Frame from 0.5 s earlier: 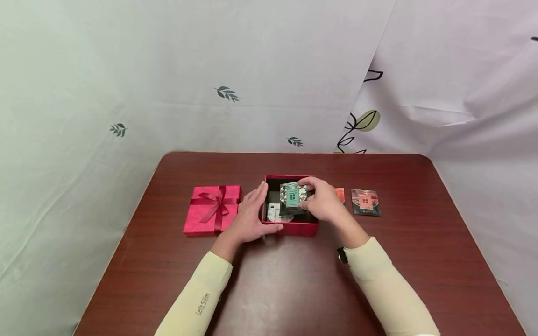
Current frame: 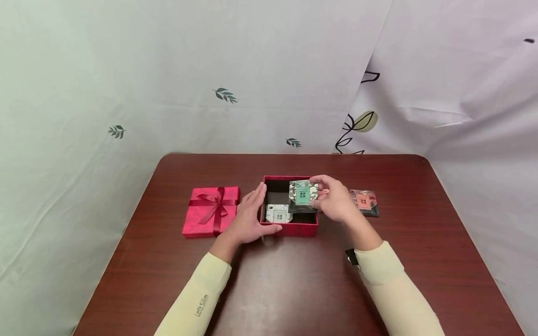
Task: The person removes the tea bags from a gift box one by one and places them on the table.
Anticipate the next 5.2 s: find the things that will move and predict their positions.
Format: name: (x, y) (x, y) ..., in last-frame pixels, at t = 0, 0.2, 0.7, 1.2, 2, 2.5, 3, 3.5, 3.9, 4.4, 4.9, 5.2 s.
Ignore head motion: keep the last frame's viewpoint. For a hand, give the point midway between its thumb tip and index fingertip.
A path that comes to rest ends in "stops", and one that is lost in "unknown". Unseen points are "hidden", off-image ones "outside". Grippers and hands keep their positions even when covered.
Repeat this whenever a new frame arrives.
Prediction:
teal tea bag: (303, 196) (308, 195) (321, 194) (332, 196) (363, 198) (377, 199) (388, 201) (393, 203) stops
right hand: (307, 193) (313, 192) (327, 191) (340, 194) (372, 195) (386, 197) (398, 199) (404, 201) (404, 202) (407, 204) (408, 202) (403, 192)

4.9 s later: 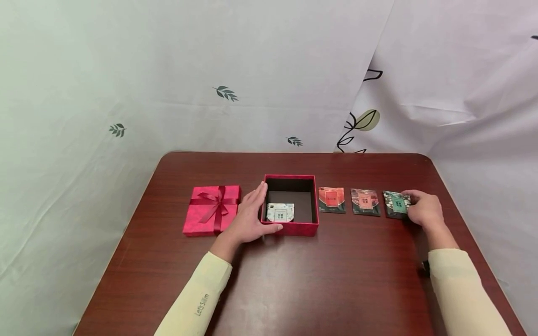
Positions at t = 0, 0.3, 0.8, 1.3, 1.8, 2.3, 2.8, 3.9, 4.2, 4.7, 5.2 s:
right hand: (410, 202) (405, 192) (375, 178) (347, 179) (320, 186) (299, 195) (284, 204) (277, 212) (276, 211) stops

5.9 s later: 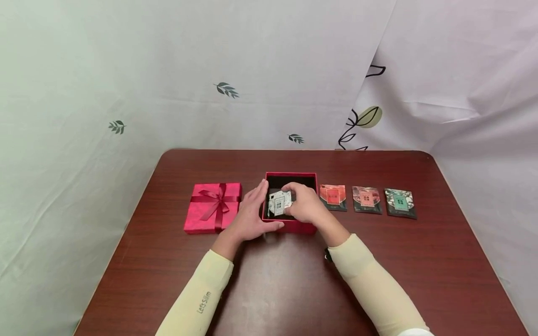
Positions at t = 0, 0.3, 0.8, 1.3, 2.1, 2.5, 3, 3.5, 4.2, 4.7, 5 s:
white tea bag: (279, 203) (284, 202) (292, 203) (300, 204) (320, 211) (333, 217) (338, 232) (336, 237) (334, 241) (341, 241) (341, 241)
right hand: (278, 201) (283, 199) (293, 198) (302, 198) (325, 206) (339, 214) (342, 227) (341, 234) (340, 235) (315, 211) (289, 208)

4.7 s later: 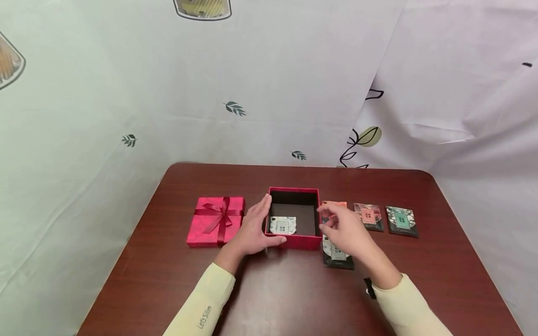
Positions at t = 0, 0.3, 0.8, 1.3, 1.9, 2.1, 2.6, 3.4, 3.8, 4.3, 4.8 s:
white tea bag: (283, 226) (283, 226) (283, 226) (282, 225) (281, 224) (281, 223) (281, 220) (299, 214) (312, 215) (323, 220) (333, 226)
right hand: (317, 223) (292, 220) (284, 221) (283, 224) (280, 223) (280, 223) (281, 219) (302, 212) (317, 213) (329, 219) (340, 225)

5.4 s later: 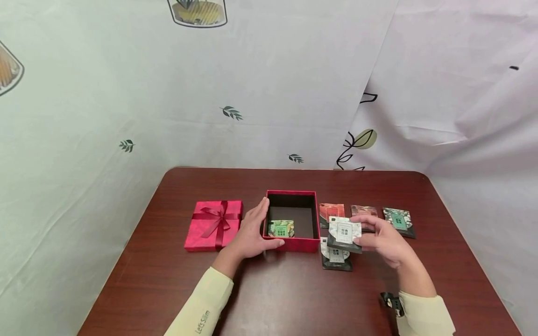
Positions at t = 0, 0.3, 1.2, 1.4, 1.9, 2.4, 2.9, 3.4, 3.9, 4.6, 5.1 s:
white tea bag: (345, 234) (355, 240) (372, 254) stops
right hand: (351, 233) (362, 238) (379, 255) (379, 256) (377, 256) (381, 250) (361, 227) (327, 216) (299, 219) (283, 228) (283, 230)

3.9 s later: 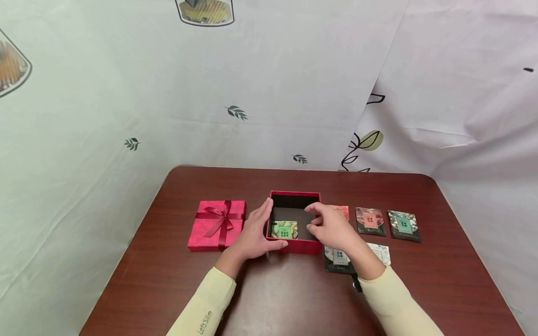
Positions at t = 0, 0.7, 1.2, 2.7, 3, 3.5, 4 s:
light green tea bag: (285, 231) (285, 231) (283, 231) (282, 228) (283, 224) (287, 220) (297, 217)
right hand: (304, 221) (287, 229) (286, 231) (282, 226) (284, 223) (289, 217) (301, 213)

